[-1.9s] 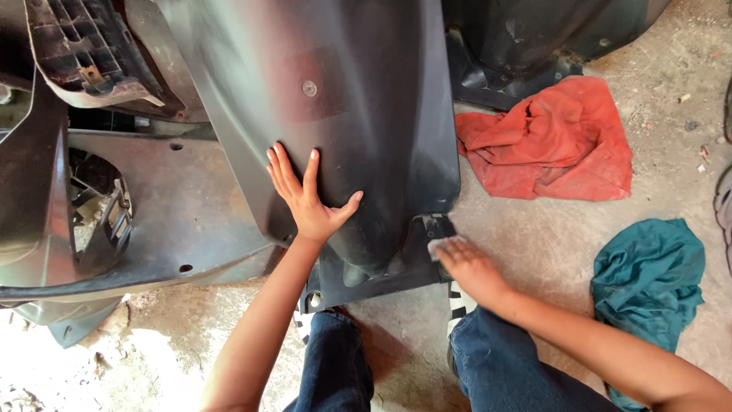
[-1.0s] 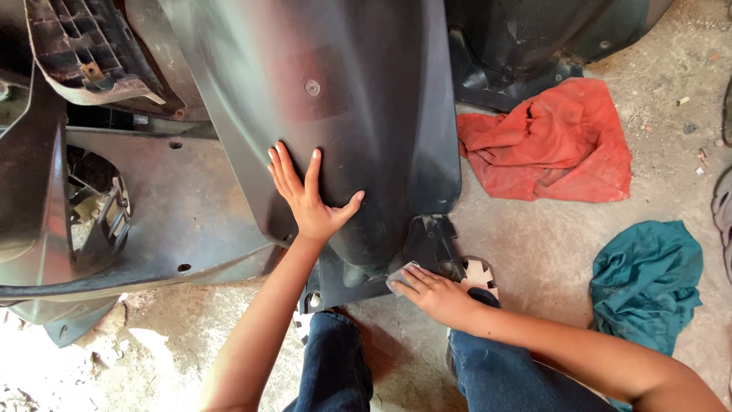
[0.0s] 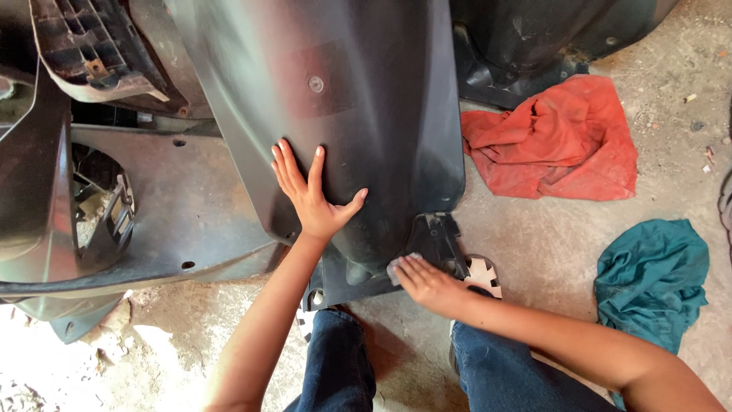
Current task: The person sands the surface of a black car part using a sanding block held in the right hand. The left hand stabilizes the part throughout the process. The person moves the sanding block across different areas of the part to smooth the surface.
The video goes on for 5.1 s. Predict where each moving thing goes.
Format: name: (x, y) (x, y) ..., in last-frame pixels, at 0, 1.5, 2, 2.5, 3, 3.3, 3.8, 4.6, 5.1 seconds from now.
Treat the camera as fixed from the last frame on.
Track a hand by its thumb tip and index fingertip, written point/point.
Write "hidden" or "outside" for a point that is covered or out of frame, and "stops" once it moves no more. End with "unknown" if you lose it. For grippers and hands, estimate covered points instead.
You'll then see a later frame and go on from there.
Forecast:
small gray sanding pad: (400, 269) (423, 245) (416, 249) (420, 238) (423, 248) (442, 237) (412, 273) (412, 209) (411, 230)
left hand: (366, 186)/(318, 146) (363, 186)/(309, 147) (353, 182)/(284, 147) stops
right hand: (418, 280)/(400, 262) (433, 259)/(417, 249) (427, 262)/(406, 250) (432, 247)/(412, 239) (433, 265)/(413, 253) (443, 259)/(435, 247) (435, 276)/(406, 264) (406, 222)/(410, 204) (407, 238)/(415, 241)

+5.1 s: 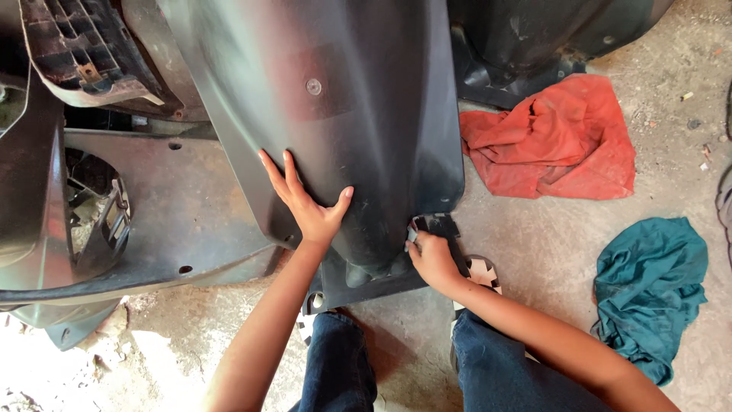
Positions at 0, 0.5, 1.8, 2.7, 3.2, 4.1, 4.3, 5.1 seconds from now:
small gray sanding pad: (412, 232) (411, 230) (417, 219) (416, 216) (415, 232) (383, 263) (382, 270) (378, 256)
left hand: (353, 185)/(283, 151) (354, 185)/(283, 150) (354, 184)/(283, 150) (355, 184)/(283, 150) (354, 186)/(283, 152) (355, 187)/(283, 155) (356, 188)/(285, 155) (327, 208)/(291, 170)
right hand: (407, 241)/(416, 243) (409, 239)/(412, 234) (414, 226)/(420, 223) (413, 225)/(420, 218) (410, 241)/(419, 244) (395, 268)/(376, 259) (394, 297)/(377, 282) (388, 261)/(366, 252)

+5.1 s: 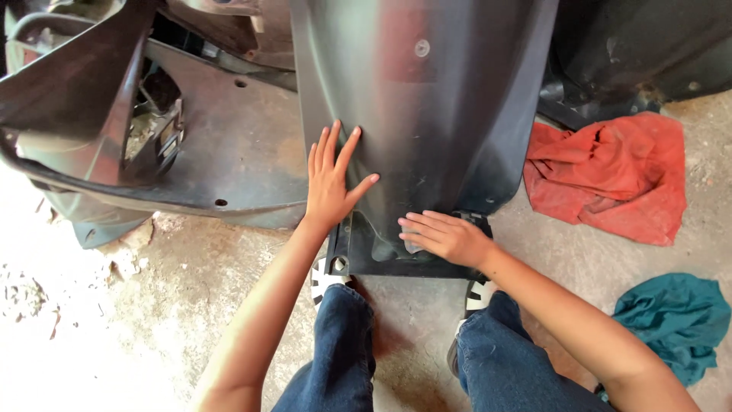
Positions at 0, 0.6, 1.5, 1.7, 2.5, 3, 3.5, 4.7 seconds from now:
small gray sanding pad: (412, 237) (410, 238) (390, 227) (403, 236) (400, 231) (396, 206) (399, 233) (395, 219)
left hand: (376, 177)/(356, 129) (363, 182)/(336, 136) (363, 170)/(349, 133) (363, 170)/(349, 134) (370, 173)/(352, 133) stops
right hand: (420, 244)/(402, 230) (425, 242)/(403, 237) (402, 236)/(381, 222) (404, 253)/(392, 236) (405, 249)/(384, 235) (393, 230)/(378, 211) (405, 255)/(387, 239) (396, 248)/(388, 230)

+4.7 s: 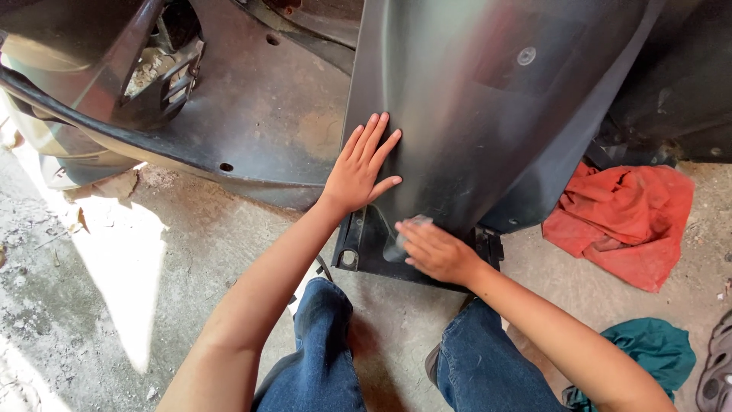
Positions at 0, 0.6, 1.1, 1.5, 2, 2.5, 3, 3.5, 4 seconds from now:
small gray sanding pad: (413, 230) (405, 236) (402, 222) (399, 208) (393, 219) (386, 248) (400, 196) (395, 185) (383, 215)
left hand: (402, 179)/(396, 129) (402, 177)/(396, 127) (402, 178)/(396, 128) (402, 177)/(396, 127) (397, 177)/(394, 129) (395, 177)/(395, 130) (396, 176)/(396, 128) (388, 168)/(394, 129) (386, 168)/(395, 131)
right hand: (407, 260)/(404, 240) (404, 248)/(398, 221) (403, 242)/(396, 215) (398, 233)/(392, 206) (402, 243)/(387, 217) (396, 259)/(384, 239) (394, 222)/(389, 198) (396, 218)/(389, 192) (385, 247)/(382, 223)

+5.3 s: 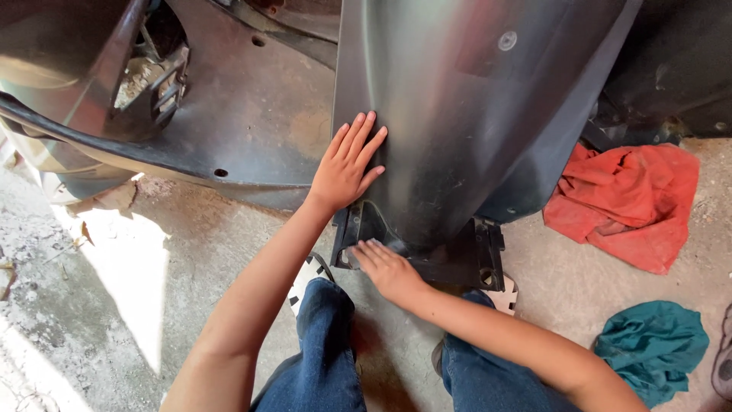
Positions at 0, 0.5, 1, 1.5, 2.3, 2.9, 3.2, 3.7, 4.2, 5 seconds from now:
small gray sanding pad: (361, 253) (388, 252) (407, 267) (421, 270) (388, 271) (376, 254) (370, 243) (358, 253) (366, 235) (362, 235)
left hand: (383, 168)/(383, 126) (385, 170)/(383, 129) (383, 169)/(382, 126) (383, 169)/(382, 127) (383, 170)/(381, 128) (384, 169)/(382, 127) (382, 169)/(381, 126) (382, 170)/(382, 127) (378, 174)/(382, 130) (368, 176)/(369, 133)
right hand: (374, 268)/(356, 246) (392, 272)/(379, 248) (416, 284)/(401, 262) (439, 280)/(409, 260) (400, 293)/(378, 272) (393, 272)/(369, 252) (382, 261)/(364, 241) (357, 282)/(353, 258) (364, 254)/(361, 236) (349, 252)/(354, 234)

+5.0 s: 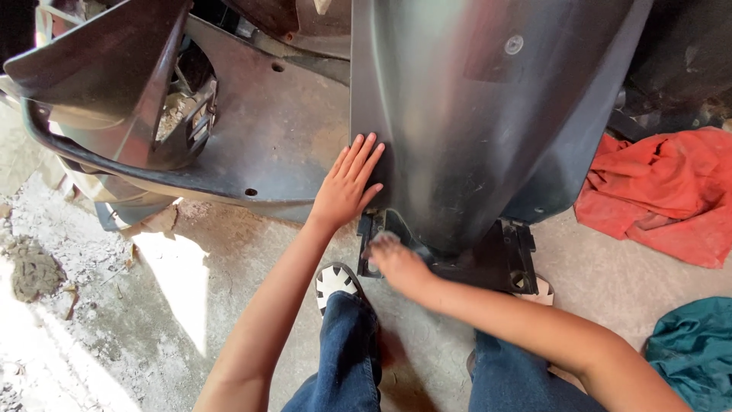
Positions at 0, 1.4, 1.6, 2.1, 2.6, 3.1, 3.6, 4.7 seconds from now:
small gray sanding pad: (382, 244) (370, 237) (371, 225) (369, 240) (370, 228) (377, 242) (381, 237) (386, 244)
left hand: (382, 186)/(378, 144) (389, 177)/(398, 139) (424, 179)/(435, 124) (434, 165)/(463, 89) (401, 170)/(412, 96) (398, 174)/(398, 113) (382, 180)/(387, 117) (381, 180)/(387, 116)
right hand: (370, 262)/(374, 243) (362, 256)/(358, 239) (368, 239)/(366, 222) (363, 261)/(358, 240) (362, 245)/(358, 226) (367, 260)/(361, 239) (374, 253)/(376, 232) (383, 262)/(378, 243)

